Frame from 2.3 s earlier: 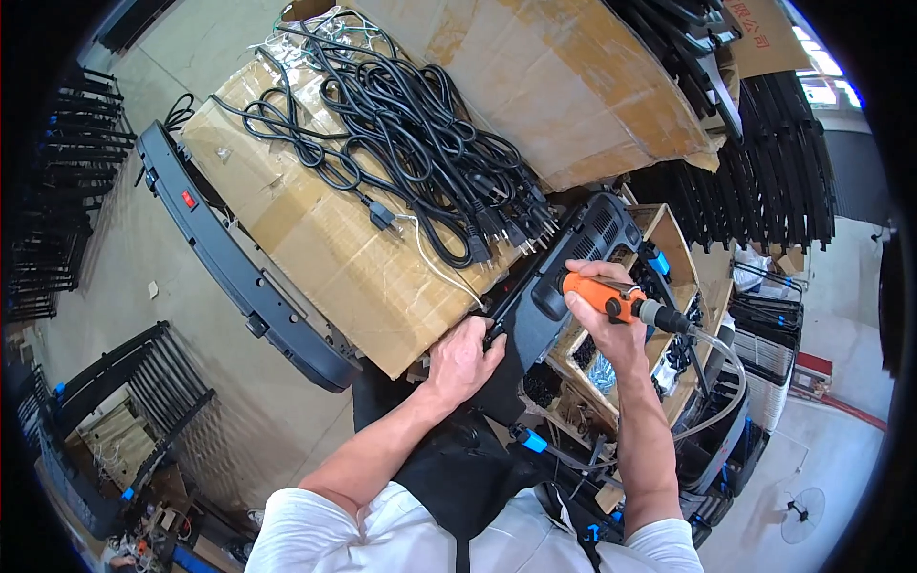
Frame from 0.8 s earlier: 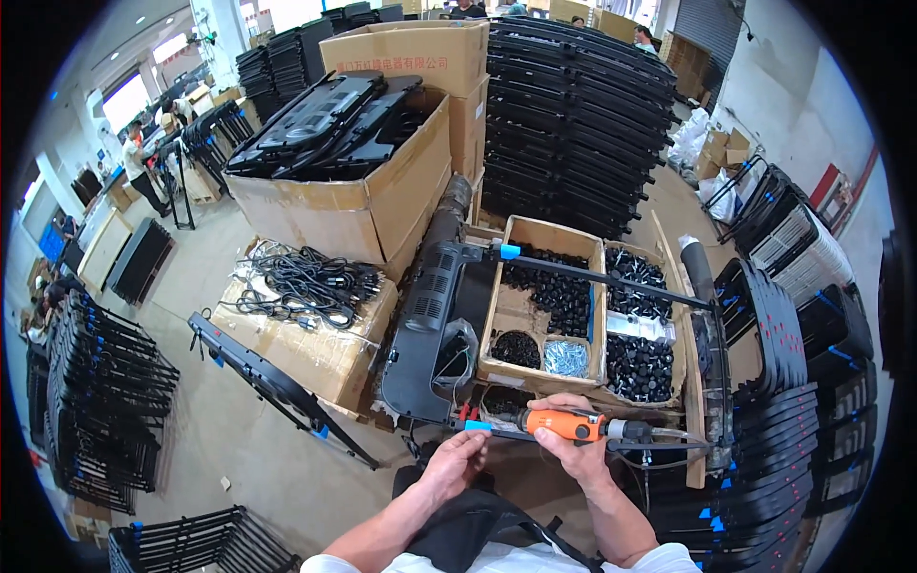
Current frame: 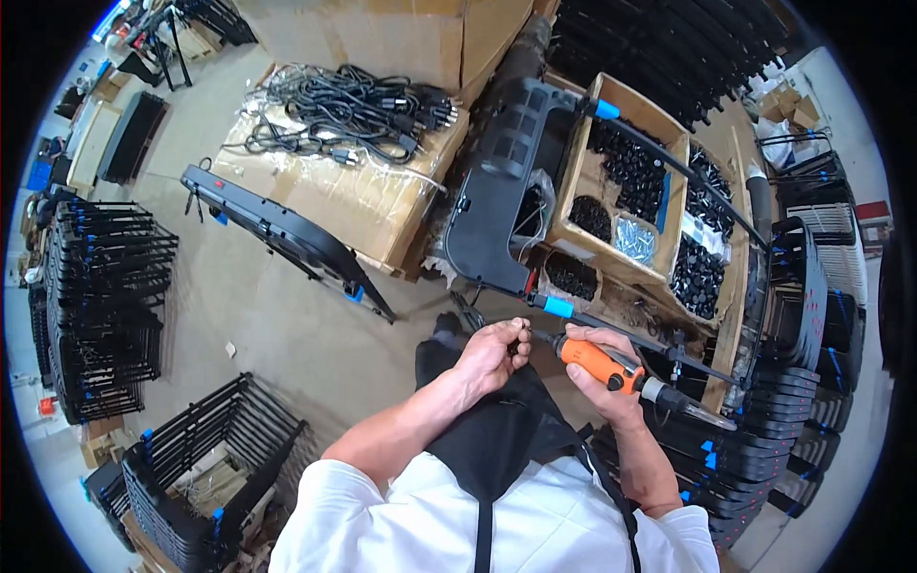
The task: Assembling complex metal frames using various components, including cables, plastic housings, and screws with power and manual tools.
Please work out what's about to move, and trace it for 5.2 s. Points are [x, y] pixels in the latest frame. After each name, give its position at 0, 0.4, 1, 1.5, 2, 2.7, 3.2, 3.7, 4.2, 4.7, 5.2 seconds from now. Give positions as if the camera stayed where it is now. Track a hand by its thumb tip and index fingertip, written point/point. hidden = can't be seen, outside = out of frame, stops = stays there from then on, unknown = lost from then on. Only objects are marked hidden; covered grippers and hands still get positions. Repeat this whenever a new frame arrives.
orange pneumatic screwdriver: [602, 367] [605, 369] [586, 330] [560, 319] [569, 317] [544, 313] [521, 297] [528, 288] [529, 255] [524, 239] [493, 227]
handful of small black screws: [516, 344] [519, 351] hidden hidden hidden [495, 317] [487, 303] [479, 289] [471, 275] [475, 267] hidden
left hand: [518, 320]/[526, 325] [524, 325]/[533, 329] [498, 333]/[509, 338] [475, 284]/[486, 282] [491, 302]/[500, 312] [485, 292]/[503, 298] [470, 301]/[488, 309] [462, 286]/[478, 293] [465, 246]/[477, 252] [465, 239]/[484, 242] [476, 270]/[492, 277]
right hand: [571, 372]/[588, 337] [573, 375]/[591, 338] [557, 330]/[571, 299] [534, 322]/[537, 297] [538, 323]/[546, 292] [513, 318]/[518, 282] [495, 305]/[496, 278] [497, 300]/[503, 264] [499, 271]/[506, 228] [494, 255]/[498, 214] [468, 239]/[468, 209]

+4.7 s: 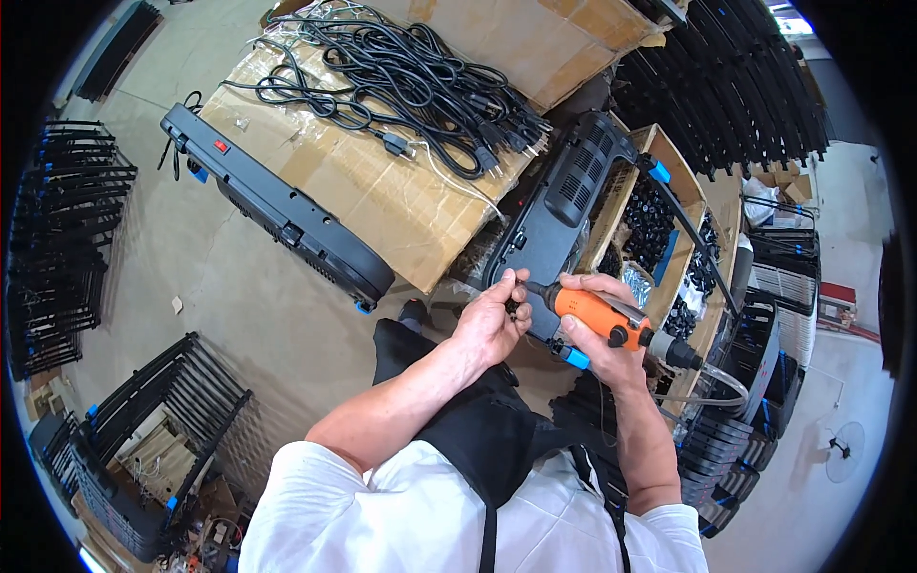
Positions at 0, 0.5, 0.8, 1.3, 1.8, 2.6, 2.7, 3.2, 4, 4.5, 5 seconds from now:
orange pneumatic screwdriver: [602, 318] [564, 288] [561, 291] [560, 282] [700, 254] [694, 154] [690, 152] [680, 151] [701, 151] [680, 126] [668, 116]
handful of small black screws: [512, 304] hidden hidden hidden [601, 242] [624, 224] [619, 222] [620, 200] [619, 166] [630, 181] hidden
left hand: [507, 271]/[525, 279] [514, 308]/[528, 319] [503, 307]/[512, 313] [495, 292]/[506, 304] [598, 213]/[610, 221] [628, 205]/[633, 209] [625, 202]/[629, 206] [619, 169]/[626, 179] [610, 142]/[621, 146] [621, 156]/[636, 166] [609, 171]/[616, 175]
right hand: [565, 322]/[581, 283] [532, 291]/[540, 259] [531, 294]/[539, 268] [535, 291]/[541, 255] [675, 257]/[688, 224] [678, 152]/[681, 135] [674, 151]/[676, 136] [664, 153]/[665, 142] [685, 149]/[686, 128] [660, 125]/[664, 106] [647, 120]/[648, 108]

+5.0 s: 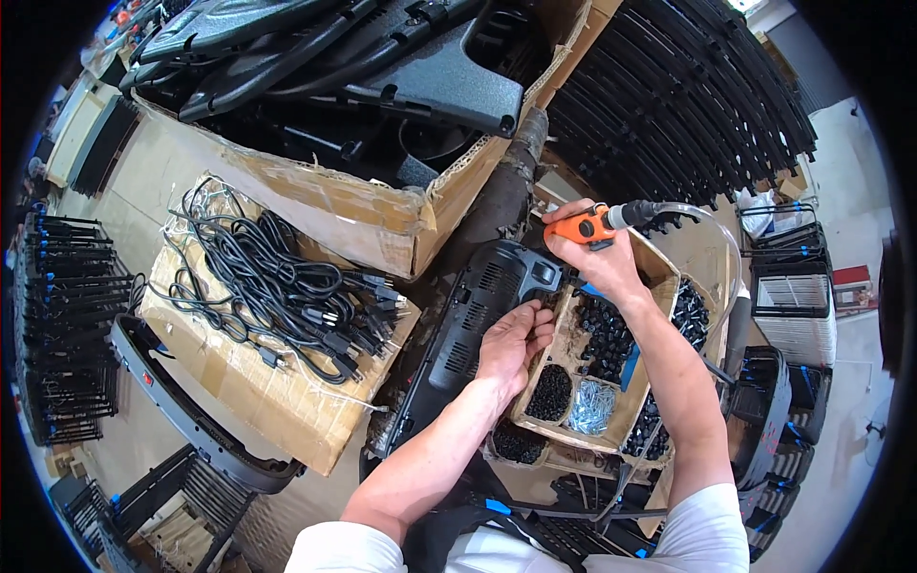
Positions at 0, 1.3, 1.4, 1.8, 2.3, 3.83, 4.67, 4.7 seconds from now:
orange pneumatic screwdriver: [585, 226] [583, 203] [581, 204] [576, 208] [599, 238] [518, 252] [596, 369] [621, 405]
left hand: [527, 306]/[540, 304] [518, 294]/[528, 294] [517, 293]/[528, 294] [513, 287]/[527, 298] [503, 288]/[521, 291] [513, 322]/[528, 311] [494, 400]/[507, 400] [500, 406]/[512, 408]
right hand: [554, 242]/[557, 221] [556, 224]/[554, 203] [554, 225]/[553, 204] [549, 232]/[546, 210] [563, 249]/[566, 214] [491, 267]/[491, 243] [559, 366]/[574, 317] [577, 403]/[595, 356]

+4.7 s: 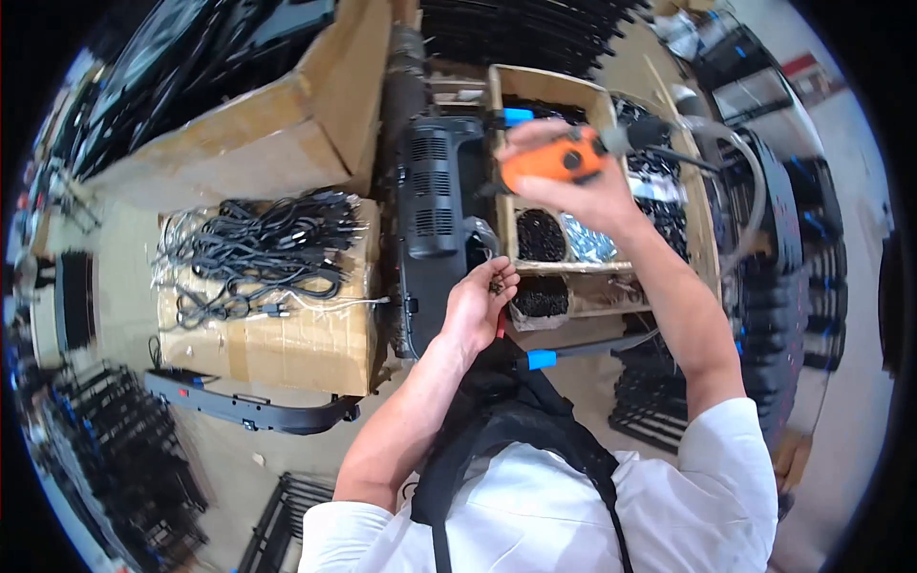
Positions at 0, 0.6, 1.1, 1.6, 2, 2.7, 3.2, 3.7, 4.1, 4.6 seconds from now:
orange pneumatic screwdriver: [556, 159] [702, 419] [592, 301] stops
black metal frame with vented plastic housing: [431, 244] [431, 244] [431, 244] [438, 244] [424, 250] [163, 523] [280, 404] [248, 412] stops
left hand: [492, 261]/[506, 260] [561, 301]/[556, 297] [563, 392]/[548, 386] [525, 334]/[527, 335] [532, 345]/[539, 344] [254, 537]/[241, 517] [223, 421]/[215, 415] [225, 401]/[213, 406] [415, 440]/[415, 443] [491, 358]/[489, 359]
right hand: [524, 185]/[516, 142] [691, 411]/[701, 396] [587, 312]/[582, 315] [612, 133]/[610, 120] [590, 107]/[597, 109] [602, 511]/[585, 506] [413, 425]/[406, 416] [403, 409]/[404, 404] [571, 439]/[570, 436] [730, 480]/[724, 486]

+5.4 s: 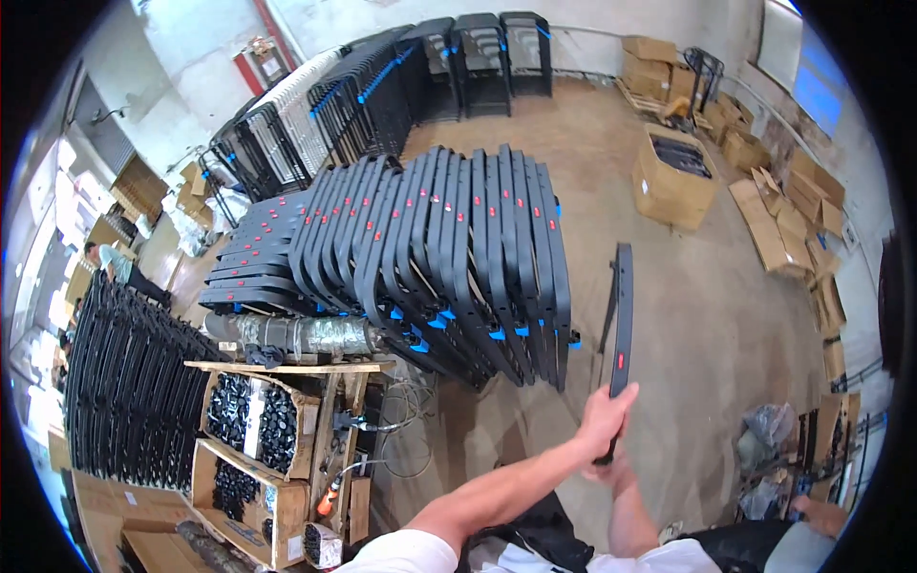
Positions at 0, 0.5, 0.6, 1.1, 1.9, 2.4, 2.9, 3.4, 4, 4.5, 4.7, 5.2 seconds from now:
bare black metal frame with blue clips: [620, 337] [374, 357] [271, 411] outside outside outside stops
black pneumatic gun with air hose: [348, 421] [348, 421] [348, 421] [348, 421] [343, 427] [365, 427] [313, 344] [304, 329] [306, 327] [285, 319] [234, 319] [202, 322]
left hand: [627, 383]/[618, 400] [392, 489]/[394, 492] [317, 503]/[324, 503] outside outside [259, 477]/[262, 472] [301, 326]/[325, 322] [306, 310]/[315, 311] [316, 316]/[326, 314] [300, 301]/[308, 300] [241, 303]/[247, 301] [198, 310]/[203, 309]
right hand: [617, 432]/[595, 440] [599, 400]/[576, 407] [629, 362]/[609, 361] [312, 372]/[313, 373] [365, 420]/[367, 404] [380, 436]/[376, 416] [333, 361]/[350, 353] [323, 340]/[343, 338] [334, 347]/[344, 347] [316, 335]/[324, 331] [255, 331]/[268, 329] [213, 328]/[223, 325]

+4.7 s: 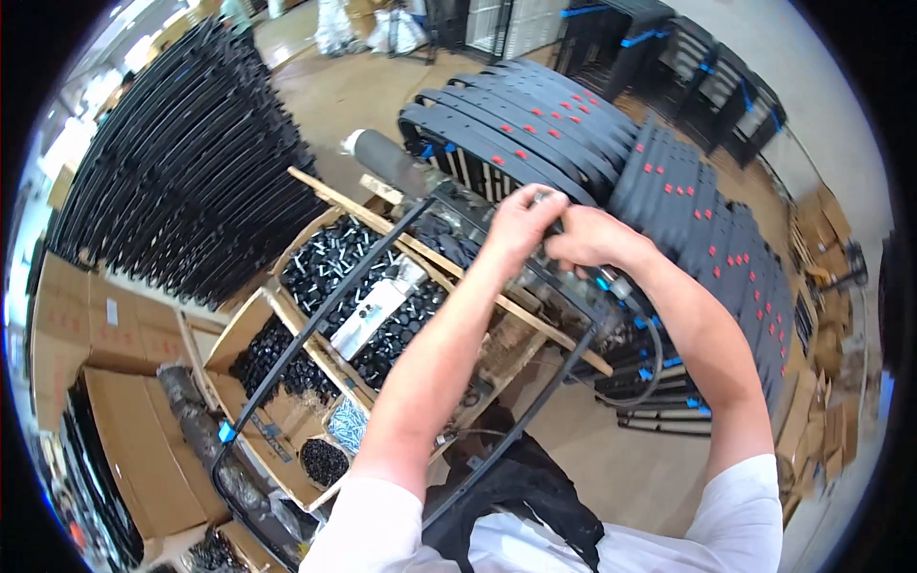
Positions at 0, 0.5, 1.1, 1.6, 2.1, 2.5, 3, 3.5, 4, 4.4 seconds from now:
black pneumatic gun with air hose: [552, 218] [427, 151] [425, 155] [428, 153] [352, 186] [268, 307] [269, 310] [272, 310] [258, 325] [447, 513]
left hand: [562, 198]/[563, 200] [426, 128]/[432, 132] [424, 136]/[431, 140] [429, 133]/[435, 134] [362, 159]/[370, 161] [257, 282]/[265, 281] [258, 288]/[267, 285] [260, 290]/[272, 286] [253, 301]/[266, 299] [459, 500]/[471, 483]
right hand: [555, 250]/[567, 258] [436, 169]/[452, 177] [434, 177]/[457, 185] [446, 178]/[450, 180] [383, 208]/[399, 205] [282, 324]/[303, 320] [285, 326]/[307, 322] [296, 325]/[304, 321] [294, 347]/[312, 331] [475, 517]/[507, 501]

